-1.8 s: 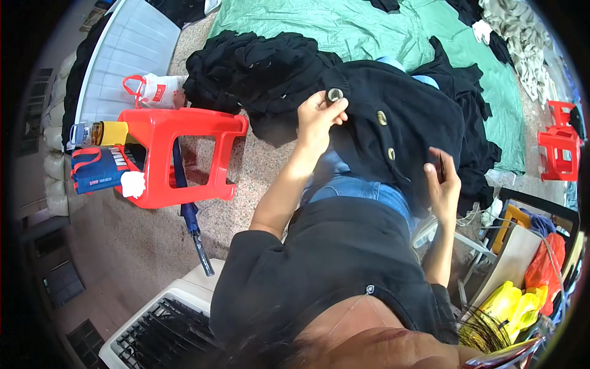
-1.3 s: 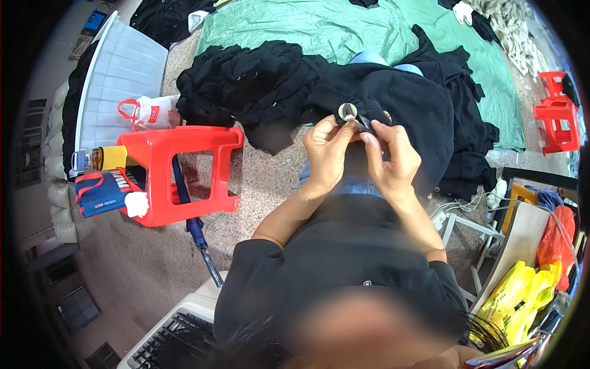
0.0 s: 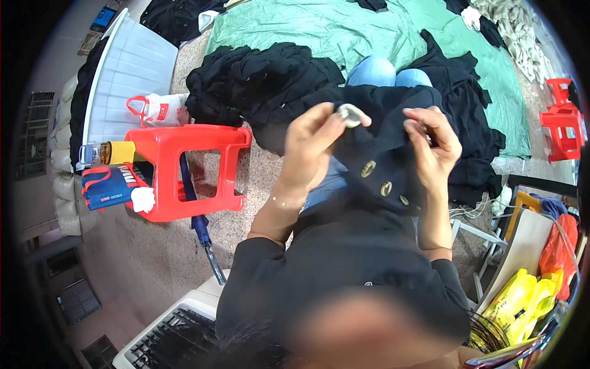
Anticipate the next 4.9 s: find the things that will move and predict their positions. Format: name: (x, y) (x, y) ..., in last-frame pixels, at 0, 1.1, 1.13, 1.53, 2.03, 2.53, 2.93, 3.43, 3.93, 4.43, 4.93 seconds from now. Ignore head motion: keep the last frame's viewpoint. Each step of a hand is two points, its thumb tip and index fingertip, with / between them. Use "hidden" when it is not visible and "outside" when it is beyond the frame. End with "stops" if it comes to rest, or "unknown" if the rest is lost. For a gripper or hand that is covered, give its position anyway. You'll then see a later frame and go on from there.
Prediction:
black buttoned cardigan: (383, 138) (385, 133) (383, 136) (378, 134) (378, 116) (379, 115) (378, 116) (376, 135) (398, 139) (382, 143) (382, 142)
small black thread snips: (427, 132) (394, 123) (393, 124) (387, 128) (381, 133) (381, 131) (380, 133) (397, 133) (436, 88) (399, 131) (398, 120)
left hand: (339, 122)/(352, 116) (364, 133)/(366, 122) (363, 132)/(366, 123) (357, 128)/(362, 120) (359, 127)/(364, 121) (361, 129)/(366, 121) (360, 129)/(366, 123) (365, 127)/(368, 118) (367, 161)/(373, 148) (365, 117)/(370, 124) (367, 129)/(367, 119)
right hand: (402, 125)/(405, 114) (373, 125)/(372, 120) (373, 125)/(372, 119) (385, 129)/(382, 127) (378, 133)/(382, 129) (377, 132)/(382, 129) (376, 135)/(383, 129) (379, 130)/(379, 117) (420, 84)/(418, 79) (385, 129)/(385, 112) (383, 118)/(382, 110)

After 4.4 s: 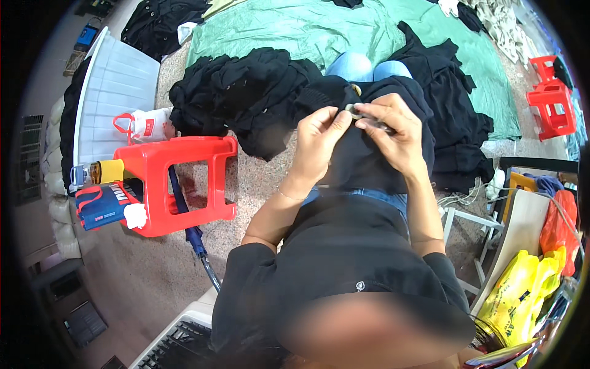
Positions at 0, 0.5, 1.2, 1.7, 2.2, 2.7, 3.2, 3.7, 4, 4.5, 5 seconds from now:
small black thread snips: (380, 125) (379, 114) (369, 124) (367, 126) stops
left hand: (345, 113)/(350, 120) (348, 126)/(348, 115) stops
right hand: (366, 123)/(363, 107) (363, 113)/(362, 105) (368, 131)/(373, 119) stops

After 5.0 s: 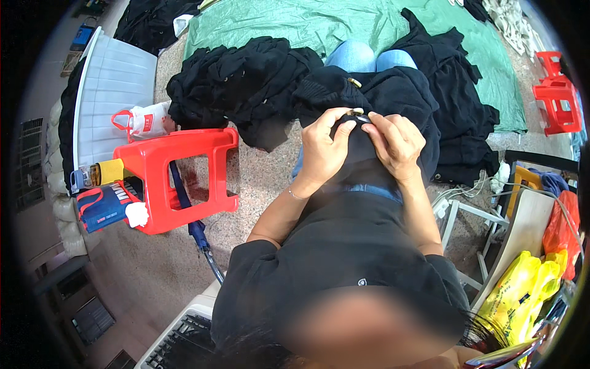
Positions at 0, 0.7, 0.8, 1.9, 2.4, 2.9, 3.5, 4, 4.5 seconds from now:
black buttoned cardigan: (363, 135) (363, 127) (365, 124) (373, 128) (377, 111) (379, 112) (379, 116) (377, 115) (373, 112)
small black thread snips: (366, 120) (392, 126) (387, 131) (403, 140) (375, 135) (372, 139) (401, 148) (396, 137) (379, 130)
left hand: (352, 122)/(350, 112) (352, 120)/(351, 112) (352, 120)/(351, 112) (360, 130)/(358, 127) (358, 129)/(354, 125) (356, 131)/(347, 131) (360, 134)/(351, 133) (368, 140)/(361, 118) (357, 129)/(355, 117)
right hand: (366, 125)/(373, 115) (367, 127)/(378, 108) (365, 130)/(373, 112) (384, 131)/(385, 120) (373, 141)/(384, 130) (370, 144)/(380, 134) (380, 136)/(389, 128) (374, 130)/(374, 123) (386, 132)/(386, 123)

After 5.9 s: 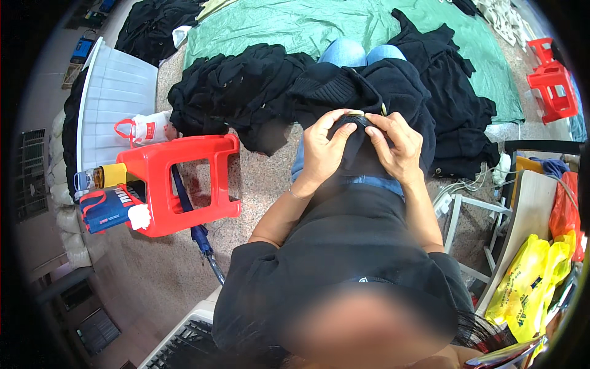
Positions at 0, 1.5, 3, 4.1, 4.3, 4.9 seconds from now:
small black thread snips: (368, 124) (384, 114) (396, 108) (385, 96) (375, 89) (364, 112)
left hand: (353, 124)/(352, 113) (355, 125)/(353, 115) (353, 100)/(353, 96) (354, 109)/(348, 88) (347, 111)/(346, 98) (347, 112)/(350, 100)
right hand: (368, 129)/(372, 117) (377, 121)/(374, 113) (378, 103)/(380, 88) (362, 97)/(359, 95) (372, 95)/(364, 85) (364, 120)/(369, 107)

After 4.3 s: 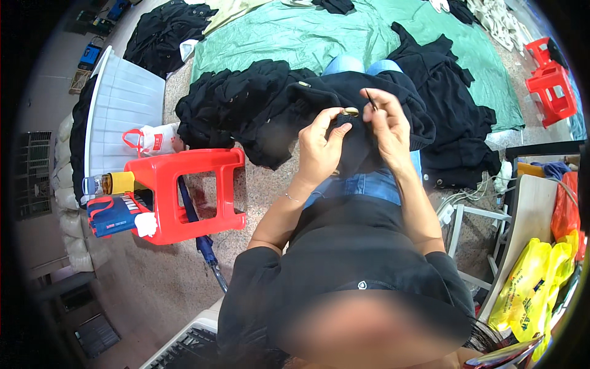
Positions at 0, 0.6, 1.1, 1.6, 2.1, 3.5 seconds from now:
small black thread snips: (372, 104) (362, 126) (363, 127) (362, 127) (363, 127) (409, 104)
left hand: (347, 125)/(346, 114) (347, 127)/(349, 116) (349, 129)/(350, 118) (349, 128)/(350, 118) (350, 128)/(349, 117) (362, 149)/(354, 122)
right hand: (370, 110)/(363, 101) (363, 134)/(367, 122) (365, 133)/(368, 123) (363, 134)/(368, 123) (365, 130)/(366, 121) (393, 96)/(392, 95)

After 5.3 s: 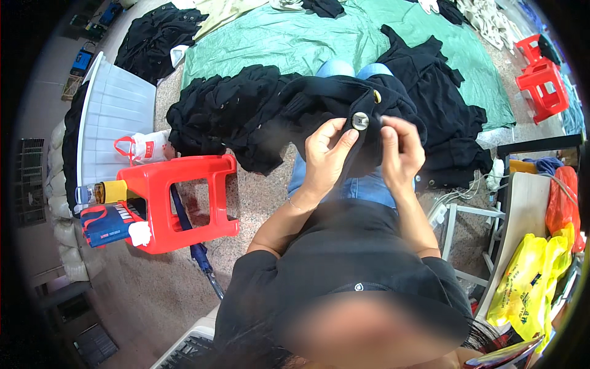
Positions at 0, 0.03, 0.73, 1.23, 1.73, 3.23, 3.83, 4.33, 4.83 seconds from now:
small black thread snips: (398, 138) (398, 135) (374, 125) (366, 135) (365, 135) (393, 141) (398, 102) (389, 113) (369, 130)
left hand: (354, 132)/(356, 124) (354, 132)/(356, 124) (346, 131)/(351, 118) (342, 133)/(345, 121) (346, 135)/(348, 124) (349, 135)/(352, 125) (349, 147)/(350, 139) (345, 133)/(347, 131) (352, 139)/(352, 134)
right hand: (377, 128)/(382, 117) (380, 126)/(385, 115) (365, 127)/(363, 119) (368, 140)/(370, 133) (364, 139)/(369, 131) (374, 133)/(373, 128) (381, 91)/(380, 92) (377, 111)/(374, 98) (363, 127)/(359, 118)

